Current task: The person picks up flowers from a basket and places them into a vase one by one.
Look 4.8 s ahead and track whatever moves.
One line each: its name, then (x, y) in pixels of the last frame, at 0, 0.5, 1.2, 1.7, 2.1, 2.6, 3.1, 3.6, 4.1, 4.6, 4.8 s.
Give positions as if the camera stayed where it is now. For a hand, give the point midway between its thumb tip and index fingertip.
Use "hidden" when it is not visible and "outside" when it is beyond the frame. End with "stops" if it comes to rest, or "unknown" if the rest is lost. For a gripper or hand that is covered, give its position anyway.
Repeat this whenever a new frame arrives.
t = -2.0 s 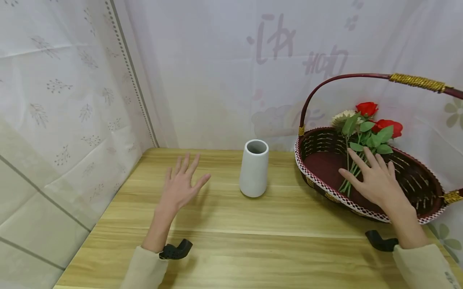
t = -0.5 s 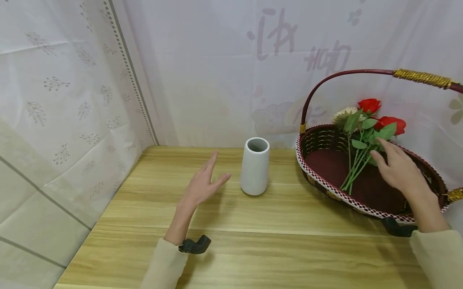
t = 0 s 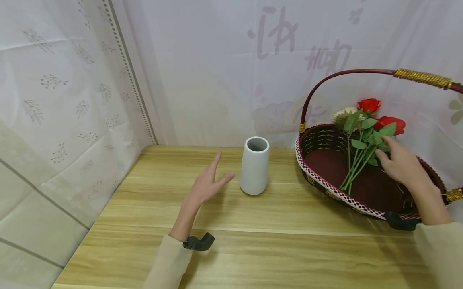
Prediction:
white rose with leafy stem: hidden hidden (370, 145) (370, 146) (370, 145) (369, 145) (371, 146) (374, 145) (378, 143) (381, 136) (380, 134)
left hand: (221, 161) (227, 162) (235, 161) (238, 161) (241, 161) (245, 162) (249, 164) stops
right hand: (376, 141) (368, 145) (364, 147) (365, 152) (362, 155) (360, 155) (364, 154) (367, 153) (368, 151) (370, 144) (370, 142)

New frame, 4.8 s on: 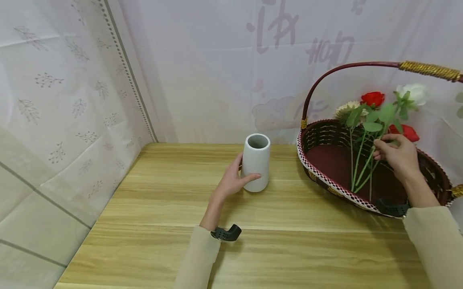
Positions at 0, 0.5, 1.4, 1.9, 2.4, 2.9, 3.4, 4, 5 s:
white rose with leafy stem: (384, 130) (379, 125) (370, 122) (360, 124) (352, 127) (343, 130) (334, 130) (318, 130) (295, 114)
right hand: (373, 138) (371, 134) (363, 133) (353, 136) (344, 139) (335, 142) (324, 144) (311, 146) (289, 130)

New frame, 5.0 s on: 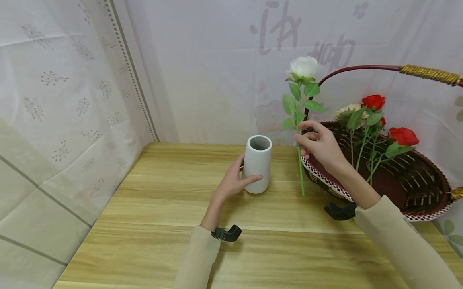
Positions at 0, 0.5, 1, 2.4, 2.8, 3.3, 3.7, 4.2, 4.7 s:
white rose with leafy stem: (297, 115) (290, 99) (280, 88) (255, 67) (249, 72) (247, 82) (246, 87) (248, 93) (247, 99)
right hand: (291, 131) (284, 117) (274, 104) (248, 84) (245, 90) (243, 100) (243, 104) (244, 110) (244, 116)

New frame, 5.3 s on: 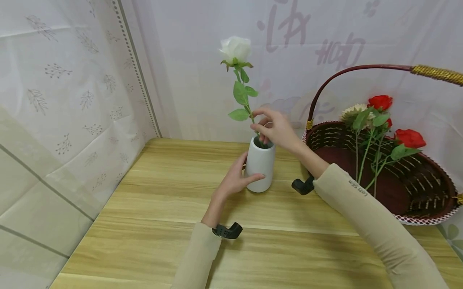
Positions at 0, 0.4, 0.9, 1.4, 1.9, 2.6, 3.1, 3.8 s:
white rose with leafy stem: (247, 104) (244, 110) stops
right hand: (245, 120) (245, 125) (244, 130) (245, 133) (246, 131) (255, 125) (262, 127) (274, 132)

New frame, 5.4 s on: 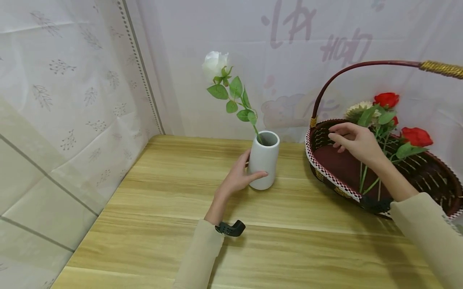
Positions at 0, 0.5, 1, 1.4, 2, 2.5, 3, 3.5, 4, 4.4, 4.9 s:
red rose with leafy stem: (376, 133) (376, 133) (376, 133) (376, 133) (376, 133) (376, 133) (376, 134) (379, 133) (382, 133) (384, 131) (388, 126)
right hand: (326, 133) (343, 129) (360, 125) (369, 125) (376, 132) (375, 140) (372, 145) (372, 145) (373, 143) (374, 141) (375, 139)

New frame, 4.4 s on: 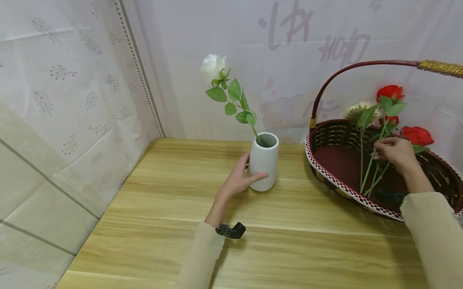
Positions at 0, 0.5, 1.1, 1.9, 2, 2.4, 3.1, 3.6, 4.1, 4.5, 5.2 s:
red rose with leafy stem: (383, 131) (387, 126) (393, 121) (395, 119) (394, 118) (394, 115) (394, 113) (383, 116) (370, 122) (360, 126) (349, 131)
right hand: (374, 141) (375, 139) (378, 134) (380, 129) (379, 129) (380, 127) (382, 122) (370, 129) (357, 137) (346, 144) (335, 152)

